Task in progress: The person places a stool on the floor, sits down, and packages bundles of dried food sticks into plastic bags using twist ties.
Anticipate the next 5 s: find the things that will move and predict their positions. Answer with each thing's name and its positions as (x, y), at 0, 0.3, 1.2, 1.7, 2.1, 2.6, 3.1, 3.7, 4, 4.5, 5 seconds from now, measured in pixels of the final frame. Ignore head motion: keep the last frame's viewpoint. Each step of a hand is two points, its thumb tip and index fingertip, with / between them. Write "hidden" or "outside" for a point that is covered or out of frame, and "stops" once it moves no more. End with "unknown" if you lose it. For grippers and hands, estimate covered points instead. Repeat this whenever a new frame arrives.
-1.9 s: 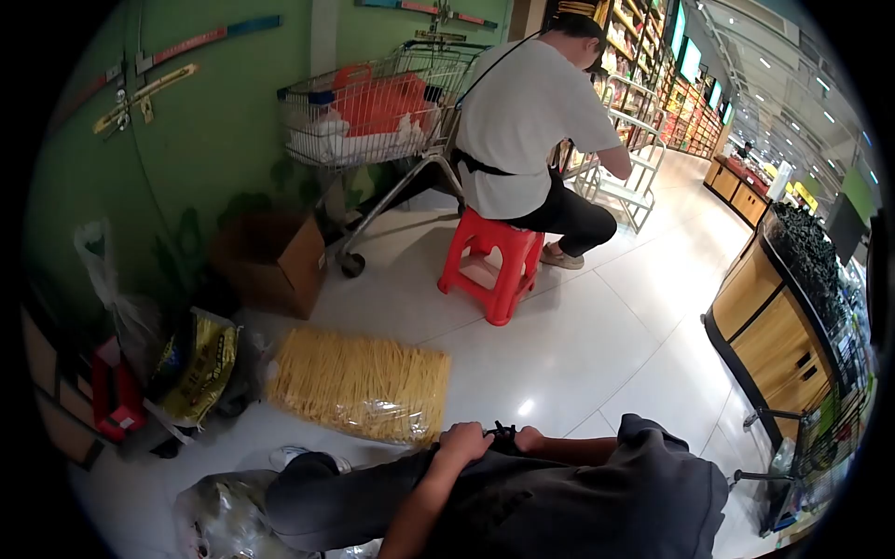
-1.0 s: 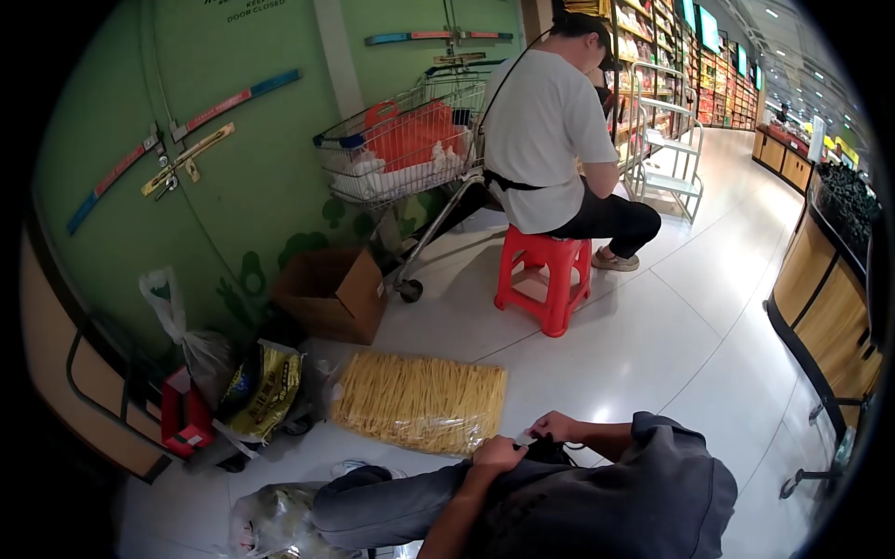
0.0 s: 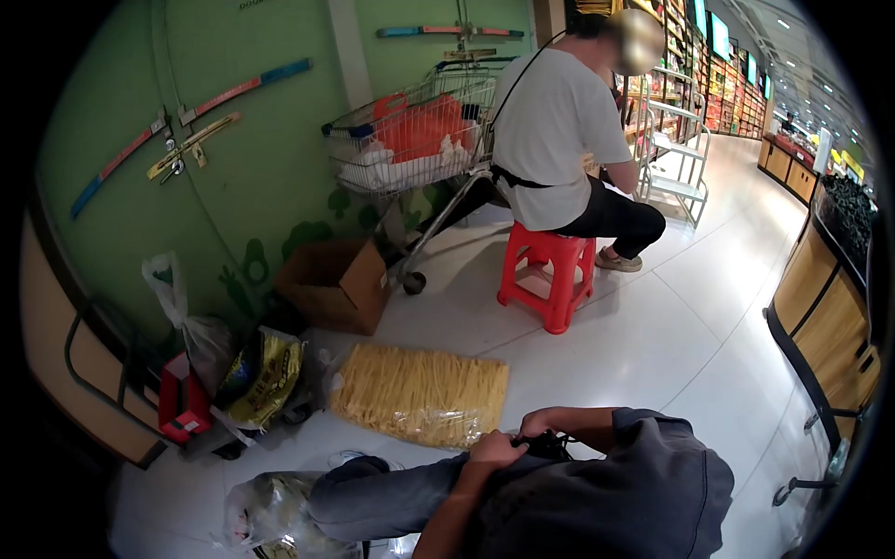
left hand: (527, 447)/(514, 443) (526, 447)/(514, 443) (517, 448)/(515, 443) (516, 449)/(514, 446) (584, 458)/(614, 432) outside outside (222, 517)/(280, 512) (227, 497)/(259, 483) (192, 526)/(197, 519) (186, 529)/(190, 518)
right hand: (517, 441)/(525, 441) (527, 438)/(534, 436) (528, 437)/(534, 432) (544, 438)/(551, 443) (561, 451)/(565, 454) (564, 457)/(567, 460) (562, 461)/(563, 464) (540, 455)/(538, 458) (540, 455)/(538, 458) unknown

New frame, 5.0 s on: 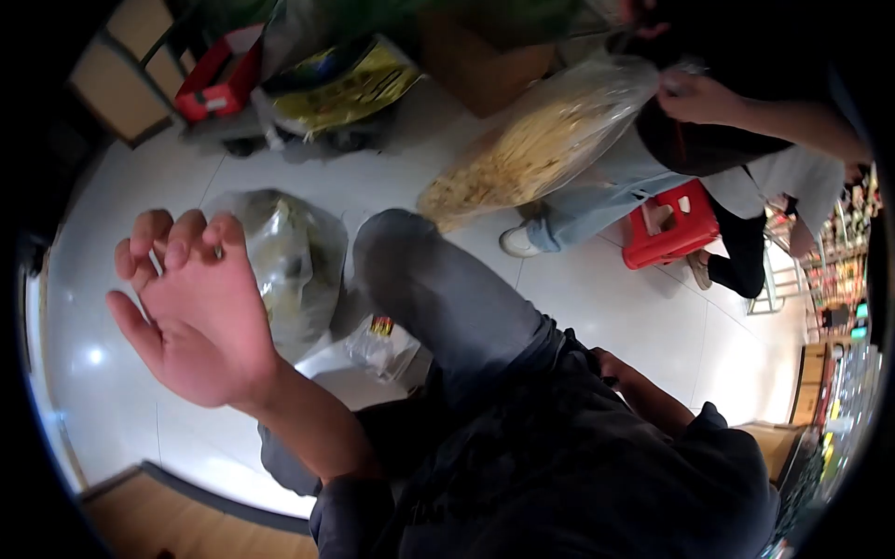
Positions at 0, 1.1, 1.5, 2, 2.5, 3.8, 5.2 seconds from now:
bundle of gold twist ties: (382, 326) (379, 305) (367, 312) (341, 296) (297, 267) (270, 280) (372, 175)
stack of clear plastic bags: (383, 349) (383, 349) (383, 349) (383, 349) (383, 349) (383, 349) (385, 330)
left hand: (111, 302)/(127, 278) (389, 321)/(367, 308) (369, 328)/(366, 321) (350, 310)/(340, 301) (325, 288)/(298, 256) (289, 292)/(269, 268) (369, 335)/(363, 328)
right hand: (583, 372)/(579, 370) (582, 286)/(580, 292) (525, 223)/(519, 220) (443, 221)/(433, 186) (344, 260)/(325, 218) (302, 272)/(290, 252) (349, 189)/(349, 163)

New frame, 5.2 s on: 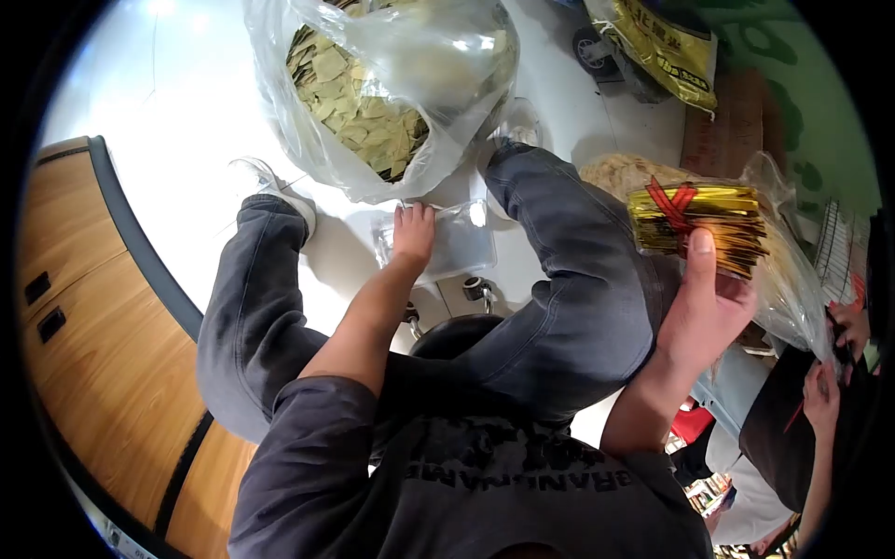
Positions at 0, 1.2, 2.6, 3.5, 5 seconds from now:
bundle of gold twist ties: (696, 224) (688, 235) (549, 220) (525, 226) (525, 226)
stack of clear plastic bags: (445, 239) (449, 250) (404, 247) (616, 74) (539, 144)
left hand: (425, 225)/(425, 212) (425, 247)/(425, 229) (343, 279)/(349, 253) (533, 123)/(513, 41) (497, 199)/(549, 159)
right hand: (694, 229)/(720, 210) (673, 244)/(680, 211) (548, 221)/(551, 216) (648, 230)/(664, 108) (545, 158)/(558, 162)

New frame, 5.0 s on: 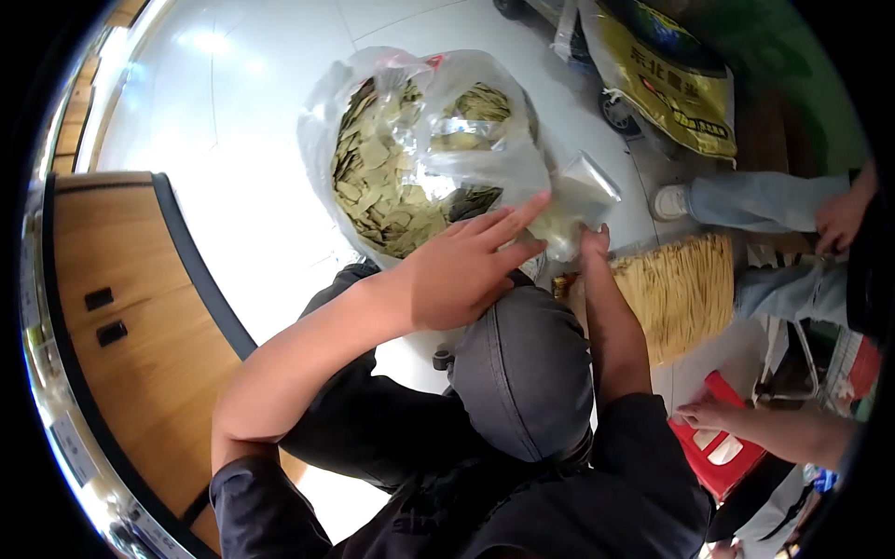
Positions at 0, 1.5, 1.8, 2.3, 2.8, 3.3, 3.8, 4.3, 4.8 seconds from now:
large clear bag of yellow dried sticks: (671, 298) (671, 298) (671, 298) (671, 298) (650, 310) stops
left hand: (503, 282)/(544, 246) (417, 245)/(438, 212) (437, 259)/(456, 224) (433, 327)/(447, 278) (423, 330)/(434, 282) (410, 320)/(416, 274) (408, 324)/(417, 277) (406, 342)/(412, 299) (472, 410)/(478, 380)
right hand: (581, 221)/(595, 222) (560, 222)/(579, 201) (585, 322)/(620, 306) (595, 395)/(602, 360) (618, 352)/(619, 341) (623, 329)/(628, 318) (594, 353)/(606, 327) (587, 349)/(593, 330) (613, 366)/(620, 353)

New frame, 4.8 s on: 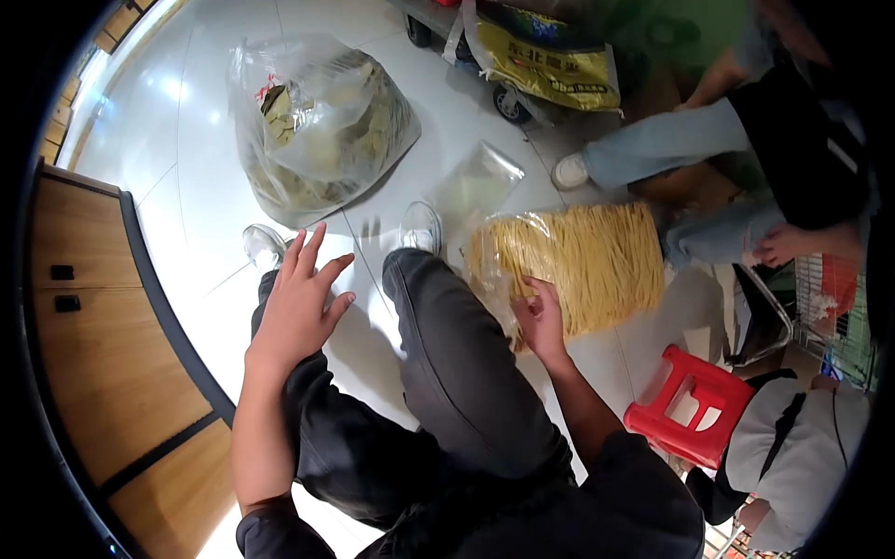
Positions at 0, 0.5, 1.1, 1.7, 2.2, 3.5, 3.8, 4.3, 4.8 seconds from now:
left hand: (345, 299)/(347, 261) (363, 345)/(368, 311) (361, 337)/(368, 305) (590, 439)/(607, 409) (593, 406)/(580, 398) (566, 404)/(559, 404) (544, 406)/(545, 406) (530, 428)/(531, 423) (547, 429)/(548, 422)
right hand: (521, 297)/(525, 282) (509, 413)/(502, 417) (507, 408)/(504, 415) (578, 353)/(578, 348) (599, 368)/(601, 363) (634, 400)/(619, 425) (626, 398)/(616, 424) (595, 368)/(592, 365) (568, 379)/(564, 369)

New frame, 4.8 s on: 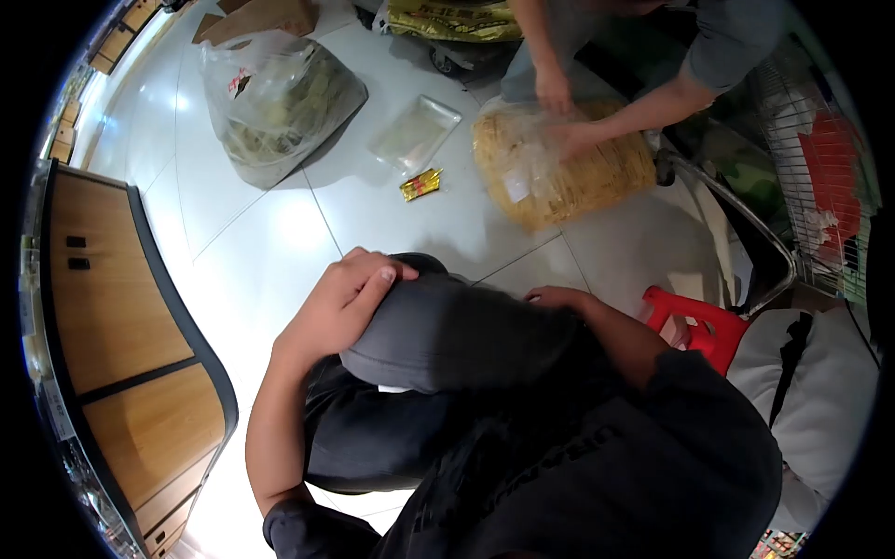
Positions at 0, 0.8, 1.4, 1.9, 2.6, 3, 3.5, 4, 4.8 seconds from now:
left hand: (391, 270)/(408, 276) (389, 201)/(403, 206) (399, 204)/(408, 195) (397, 195)/(410, 183) (418, 184)/(428, 172) (410, 163)/(427, 157) (424, 108)/(421, 147) (418, 110)/(412, 151) (409, 127)/(401, 160)
right hand: (523, 307)/(522, 300) (509, 307)/(508, 315) (499, 295)/(498, 301) (503, 295)/(502, 302) (507, 292)/(507, 301) (512, 271)/(513, 272) unknown

